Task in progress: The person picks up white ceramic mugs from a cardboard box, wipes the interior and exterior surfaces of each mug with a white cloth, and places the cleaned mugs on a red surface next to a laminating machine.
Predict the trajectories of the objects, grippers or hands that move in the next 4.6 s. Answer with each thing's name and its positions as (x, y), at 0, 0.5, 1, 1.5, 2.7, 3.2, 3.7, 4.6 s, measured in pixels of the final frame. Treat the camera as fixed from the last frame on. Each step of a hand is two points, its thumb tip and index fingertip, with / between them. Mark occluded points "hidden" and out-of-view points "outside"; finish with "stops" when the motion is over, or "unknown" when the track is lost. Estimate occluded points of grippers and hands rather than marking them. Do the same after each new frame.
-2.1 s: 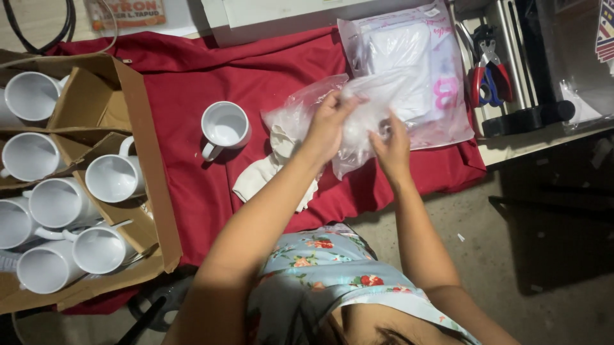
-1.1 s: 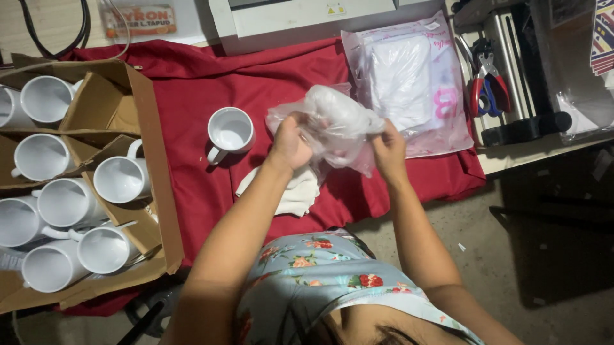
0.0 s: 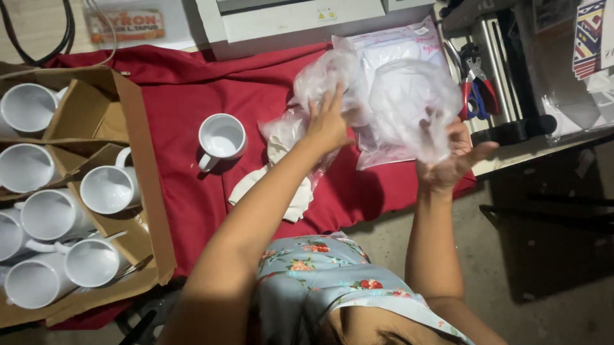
white ceramic mug: (222, 138) (222, 138) (222, 138) (245, 156) (242, 166) (242, 153) (231, 135) (237, 130)
small clear plastic bag: (414, 107) (320, 142) (152, 140) (172, 150) (259, 139) (251, 138) (243, 120) (256, 114)
left hand: (351, 129)/(357, 102) (305, 153)/(311, 133) (132, 185)/(108, 142) (150, 185)/(131, 152) (252, 189)/(273, 176) (241, 173)/(243, 171) (229, 142)/(226, 142) (263, 157)/(224, 127)
right hand: (492, 144)/(449, 129) (344, 141)/(354, 141) (238, 142)/(226, 163) (258, 164)/(254, 164) (298, 153)/(291, 139) (276, 129)/(280, 128) (258, 110)/(273, 109) (280, 84)/(288, 79)

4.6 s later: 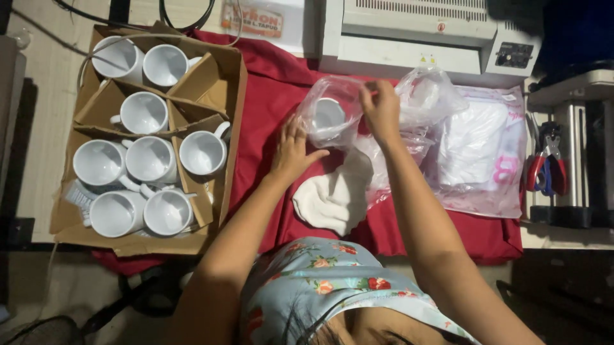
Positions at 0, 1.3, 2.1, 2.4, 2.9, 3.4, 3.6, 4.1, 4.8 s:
white ceramic mug: (327, 117) (313, 131) (307, 129) (308, 134) (305, 125) (308, 108) (308, 105) (313, 122) (313, 122)
white ceramic mug: (203, 152) (203, 152) (203, 152) (203, 152) (203, 152) (203, 152) (203, 152) (203, 152) (206, 200)
white cloth: (334, 196) (334, 196) (334, 196) (334, 196) (334, 196) (334, 196) (334, 196) (334, 196) (338, 227)
small clear plastic bag: (332, 112) (317, 139) (309, 136) (310, 143) (308, 134) (309, 118) (310, 115) (312, 130) (312, 130)
left hand: (327, 152)/(300, 118) (316, 135)/(318, 131) (294, 131)/(289, 113) (291, 128)/(292, 114) (292, 128)/(284, 115) (294, 110)/(285, 89) (297, 105)/(284, 86) (236, 180)/(225, 165) (228, 191)/(191, 167)
right hand: (361, 90)/(367, 87) (332, 144)/(325, 139) (317, 140)/(320, 140) (325, 133)/(333, 123) (320, 120)/(325, 123) (321, 106)/(319, 115) (317, 98)/(315, 111) (372, 178)/(364, 176) (326, 193)/(321, 183)

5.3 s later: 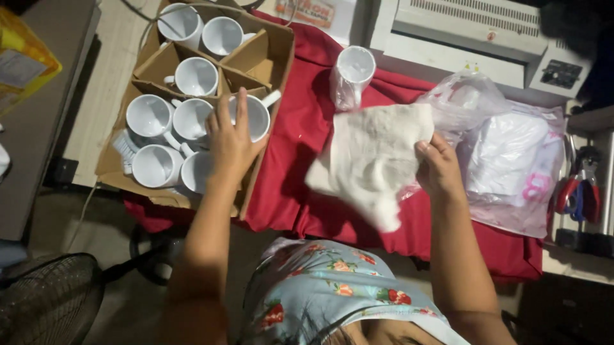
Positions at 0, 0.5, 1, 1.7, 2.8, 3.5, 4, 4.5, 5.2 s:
white ceramic mug: (248, 118) (346, 144) (372, 155) (355, 143) (385, 121) (386, 117) (387, 118) (384, 116) (388, 108)
white cloth: (376, 161) (402, 129) (362, 119) (404, 114) (405, 163) (408, 162) (410, 164) (411, 162) (415, 153)
left hand: (266, 138)/(241, 91) (313, 123)/(317, 112) (352, 126)/(359, 132) (337, 144)/(348, 141) (363, 146)/(368, 139) (363, 140)/(367, 134) (364, 137)/(366, 132) (365, 143)/(364, 139) (368, 140)/(370, 131)
right hand: (420, 146)/(411, 134) (433, 125)/(411, 104) (401, 116)/(384, 126) (361, 158)/(366, 148) (375, 153)/(370, 139) (374, 148)/(369, 137) (372, 150)/(369, 142) (377, 148)/(371, 135) (392, 140)/(381, 120)

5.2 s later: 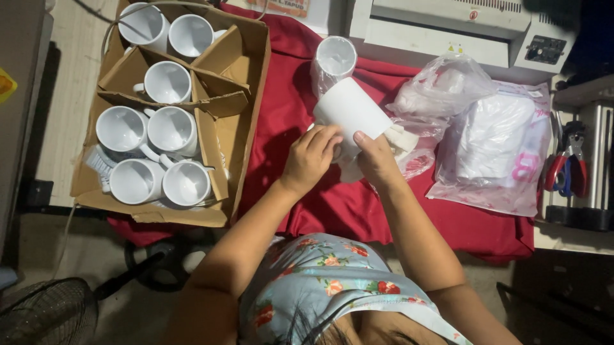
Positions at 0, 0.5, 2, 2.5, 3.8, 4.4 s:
white ceramic mug: (352, 112) (352, 114) (360, 119) (340, 132) (337, 131) (328, 143)
white cloth: (386, 148) (385, 150) (378, 158) (395, 144) (328, 180) (358, 160)
left hand: (338, 137)/(338, 129) (336, 134)/(339, 127) (323, 133)/(322, 127) (311, 113)/(317, 113) (310, 138)/(339, 134) (314, 131)/(330, 127)
right hand: (361, 134)/(349, 113) (358, 136)/(347, 116) (378, 125)/(360, 112) (324, 176)/(325, 144) (379, 139)/(341, 124) (365, 125)/(357, 129)

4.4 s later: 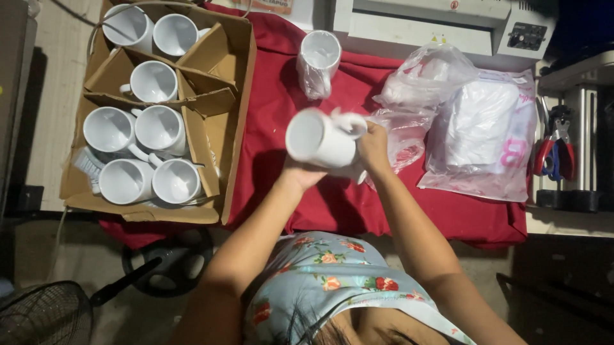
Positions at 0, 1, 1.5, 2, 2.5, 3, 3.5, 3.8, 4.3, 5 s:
white ceramic mug: (321, 139) (311, 146) (329, 159) (311, 149) (307, 133) (326, 125) (341, 125) (369, 124) stops
white cloth: (353, 153) (342, 167) (353, 181) (347, 165) (335, 190) (364, 189) stops
crumpled translucent plastic bag: (402, 139) (402, 139) (402, 139) (402, 139) (402, 139) (402, 139) (402, 139) (402, 139) (427, 136) (443, 148)
left hand: (305, 128)/(322, 122) (330, 141)/(322, 145) (327, 143)/(331, 149) (314, 144)/(292, 117) (282, 117)/(304, 117) (330, 143)/(303, 108) (325, 148)/(310, 108) (290, 140)/(291, 132) (394, 180)/(398, 176) (411, 135)/(395, 113)
right hand: (357, 117)/(349, 122) (336, 122)/(331, 121) (336, 120)/(321, 122) (363, 115)/(352, 132) (339, 144)/(327, 145) (346, 135)/(350, 122) (333, 135)/(351, 114) (373, 140)/(379, 127) (409, 156)/(410, 152) (444, 161)/(450, 161)

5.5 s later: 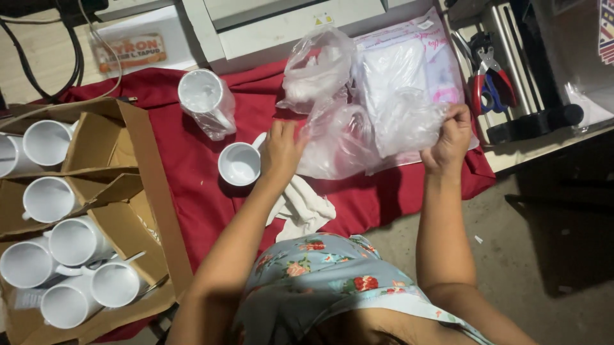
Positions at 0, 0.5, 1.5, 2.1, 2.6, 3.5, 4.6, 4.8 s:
white ceramic mug: (240, 164) (240, 164) (240, 164) hidden hidden (261, 144) (296, 140) (295, 140)
small clear plastic bag: (411, 123) (323, 146) (239, 167) (224, 146) (232, 148) (214, 154) (248, 149) (257, 151)
left hand: (305, 136)/(294, 124) (277, 158)/(284, 150) (188, 168)/(190, 159) (208, 165)/(212, 160) (210, 165)/(204, 166) (197, 161)/(194, 169) (257, 167)/(259, 163) (255, 163)/(261, 162)
right hand: (436, 118)/(446, 116) (355, 120)/(361, 124) (277, 144)/(267, 132) (281, 139)/(267, 140) (270, 146)/(268, 144) (271, 131)/(278, 118) (298, 123)/(295, 122) (298, 125)/(294, 123)

